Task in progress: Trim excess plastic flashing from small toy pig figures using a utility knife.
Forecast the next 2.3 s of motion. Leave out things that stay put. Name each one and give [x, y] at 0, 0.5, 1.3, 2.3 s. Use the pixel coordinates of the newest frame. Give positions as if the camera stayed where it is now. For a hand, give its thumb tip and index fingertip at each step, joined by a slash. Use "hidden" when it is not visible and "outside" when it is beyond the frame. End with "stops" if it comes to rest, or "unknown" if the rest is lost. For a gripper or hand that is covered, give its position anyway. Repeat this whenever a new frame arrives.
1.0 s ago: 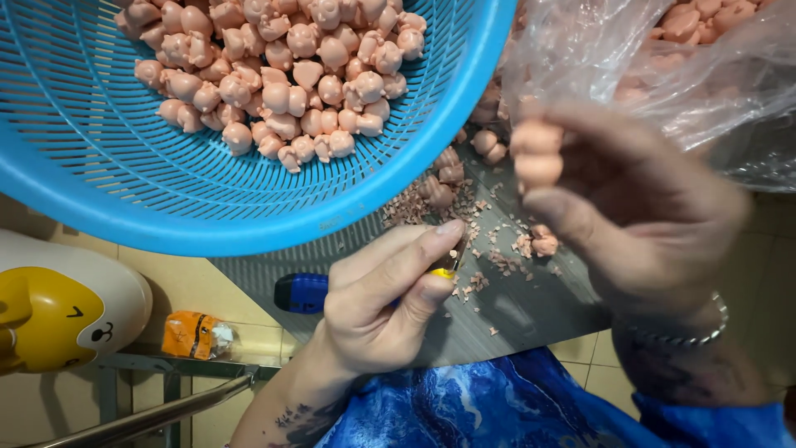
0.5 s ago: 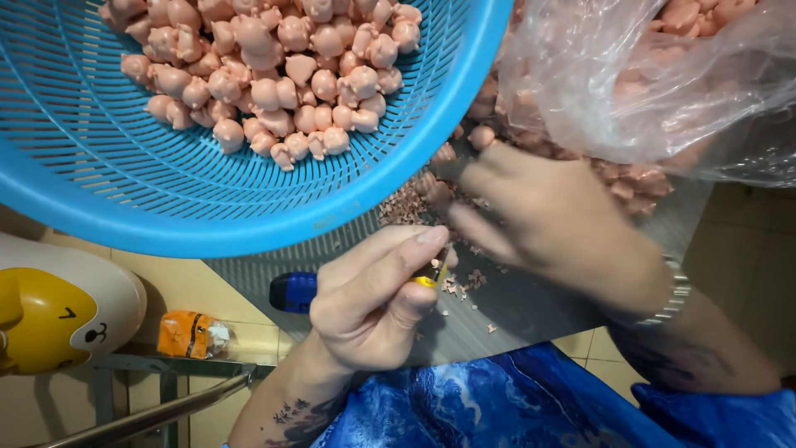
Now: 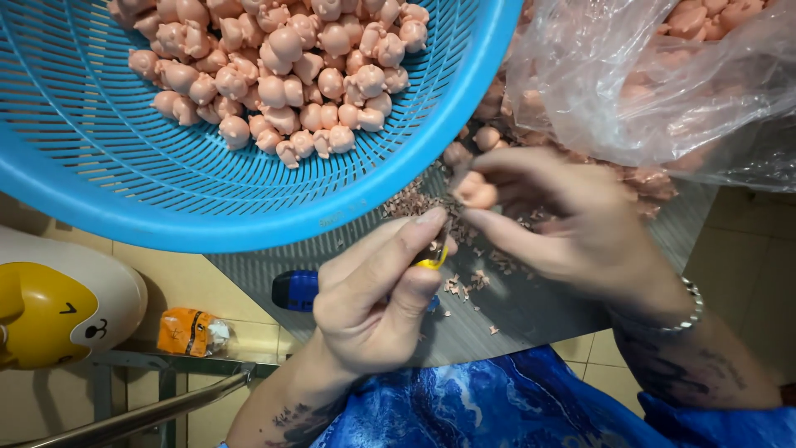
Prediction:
yellow utility knife: [432, 255] [480, 270] [477, 278] [481, 269]
pink toy pig figure: [474, 192] [513, 221] [520, 245] [524, 227]
left hand: [442, 273]/[437, 218] [488, 289]/[482, 226] [492, 296]/[486, 239] [490, 291]/[497, 245]
right hand: [474, 223]/[468, 168] [524, 256]/[535, 200] [519, 282]/[542, 232] [557, 248]/[527, 189]

